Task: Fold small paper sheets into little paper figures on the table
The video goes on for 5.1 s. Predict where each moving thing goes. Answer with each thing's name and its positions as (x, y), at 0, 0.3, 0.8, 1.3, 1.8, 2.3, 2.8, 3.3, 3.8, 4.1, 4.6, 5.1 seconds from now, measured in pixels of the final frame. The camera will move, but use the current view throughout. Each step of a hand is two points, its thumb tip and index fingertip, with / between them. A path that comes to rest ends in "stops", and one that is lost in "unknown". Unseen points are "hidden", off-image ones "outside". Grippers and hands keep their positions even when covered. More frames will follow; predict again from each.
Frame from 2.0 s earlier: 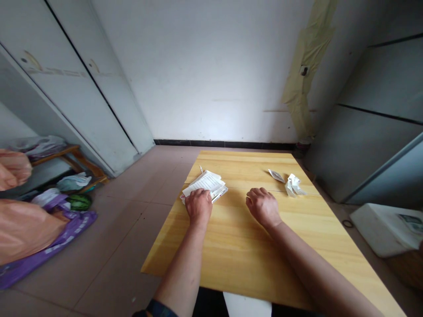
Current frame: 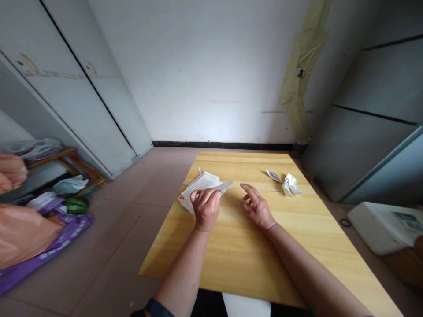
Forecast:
printed paper sheet: (218, 189) (238, 198) (240, 195) (245, 198) (246, 200) (243, 196) (255, 198) (254, 201) (262, 213) (263, 214) (259, 212) (258, 210)
white sheet with blue back: hidden hidden (237, 196) (241, 197) (244, 197) (241, 194) (233, 188) (233, 195) (240, 224) (240, 231) stops
left hand: (219, 194)/(221, 194) (230, 201)/(234, 200) (228, 198)/(224, 186) (239, 209)/(231, 188) (239, 210)/(241, 205) (228, 198)/(229, 202) (222, 195)/(220, 204) (232, 194)/(230, 178) (237, 191)/(241, 191) (241, 195)/(237, 205) (237, 194)/(234, 201) (235, 192)/(233, 199)
right hand: (243, 202)/(240, 186) (248, 198)/(246, 193) (252, 195)/(256, 199) (256, 189)/(264, 198) (256, 188)/(264, 200) (258, 188)/(258, 198) (266, 185)/(269, 189) (262, 190)/(263, 193) (262, 193)/(263, 196) (262, 190)/(266, 196) (258, 190)/(263, 196) (257, 189)/(264, 195)

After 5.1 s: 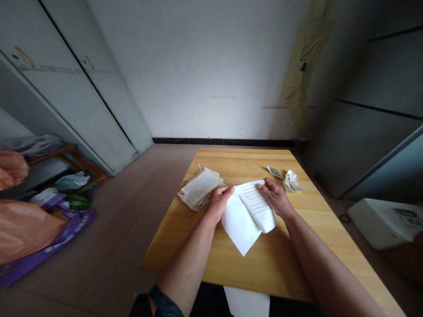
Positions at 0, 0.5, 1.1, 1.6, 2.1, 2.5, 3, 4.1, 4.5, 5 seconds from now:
printed paper sheet: (258, 206) (264, 197) (248, 185) (241, 195) (243, 196) (243, 195) (243, 196) (240, 194) stops
white sheet with blue back: (240, 225) (222, 205) (197, 185) (201, 187) (199, 190) stops
left hand: (235, 189)/(233, 195) (211, 179)/(209, 184) (179, 176)/(181, 172) (189, 183)/(187, 178) (190, 186)/(185, 179) (237, 220)/(248, 204) (237, 199)/(239, 188) (236, 204)/(235, 197) stops
right hand: (257, 185)/(264, 192) (271, 182)/(273, 186) (258, 192)/(257, 191) (253, 206)/(247, 207) (257, 207)/(250, 208) (257, 206)/(250, 208) (252, 197)/(251, 194) (251, 192)/(249, 192) (249, 191)/(250, 193) (250, 191)/(248, 190)

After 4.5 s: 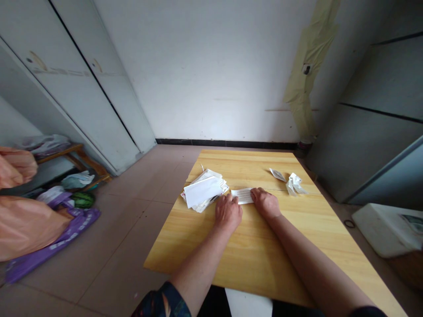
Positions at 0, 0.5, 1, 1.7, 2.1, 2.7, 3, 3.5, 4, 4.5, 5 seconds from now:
right hand: (252, 193)/(253, 195) (253, 194)/(251, 192) (256, 195)/(253, 192) (254, 196)/(250, 195) (255, 198)/(252, 198) (251, 199)/(248, 200) (253, 199)/(248, 202) (245, 213)/(242, 206) (256, 206)/(255, 209) (255, 206)/(256, 210) (257, 206)/(258, 211)

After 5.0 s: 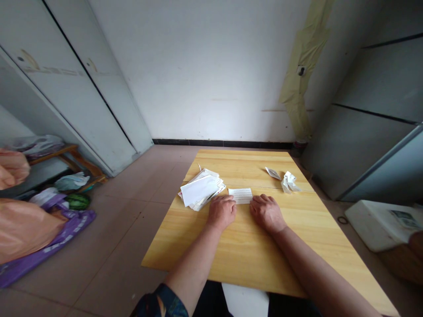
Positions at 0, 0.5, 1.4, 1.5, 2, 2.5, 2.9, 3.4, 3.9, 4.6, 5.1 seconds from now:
left hand: (234, 206)/(238, 206) (235, 208)/(236, 211) (234, 207)/(238, 210) (234, 207)/(237, 210) (233, 206)/(237, 209) (233, 206)/(238, 204) (239, 207)/(236, 197) (236, 207)/(238, 198) (236, 208)/(238, 202) (237, 208)/(239, 201) (235, 202)/(237, 206)
right hand: (252, 204)/(253, 209) (243, 210)/(241, 202) (253, 203)/(255, 210) (254, 203)/(255, 209) (250, 201)/(249, 189) (248, 201)/(249, 195) (246, 205)/(247, 202) (245, 209)/(242, 201) (245, 204)/(243, 203) (245, 204)/(243, 204) (245, 206)/(242, 200)

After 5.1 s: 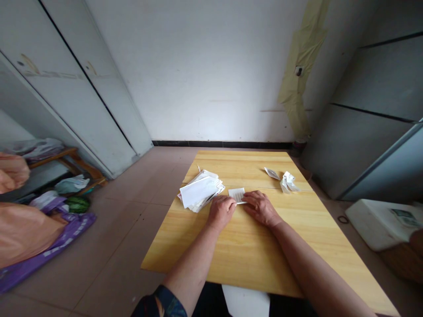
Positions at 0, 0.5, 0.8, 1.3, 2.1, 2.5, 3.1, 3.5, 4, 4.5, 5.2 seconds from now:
left hand: (234, 203)/(236, 206) (230, 203)/(234, 191) (229, 205)/(234, 193) (231, 204)/(236, 204) (234, 205)/(237, 205) (232, 204)/(232, 203) (231, 204)/(232, 204) (229, 206)/(232, 203) (228, 206)/(233, 204) (232, 205)/(233, 207) (232, 204)/(232, 208)

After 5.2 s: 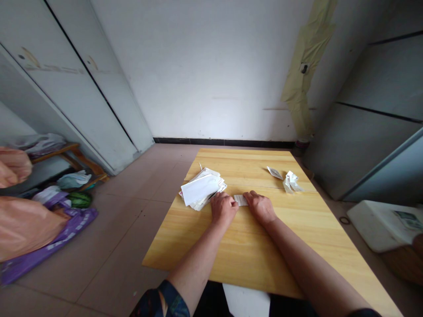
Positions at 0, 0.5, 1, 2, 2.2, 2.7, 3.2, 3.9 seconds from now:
left hand: (234, 202)/(234, 207) (234, 202)/(234, 204) (235, 203)/(234, 203) (235, 204)/(239, 200) (236, 203)/(238, 200) (235, 204)/(239, 200) (235, 204)/(238, 199) (232, 203)/(232, 198)
right hand: (247, 198)/(246, 199) (248, 199)/(247, 200) (247, 197)/(248, 198) (255, 194)/(253, 194) (248, 202)/(242, 199) (255, 209)/(253, 210) (247, 210)/(244, 212) (253, 207)/(253, 211)

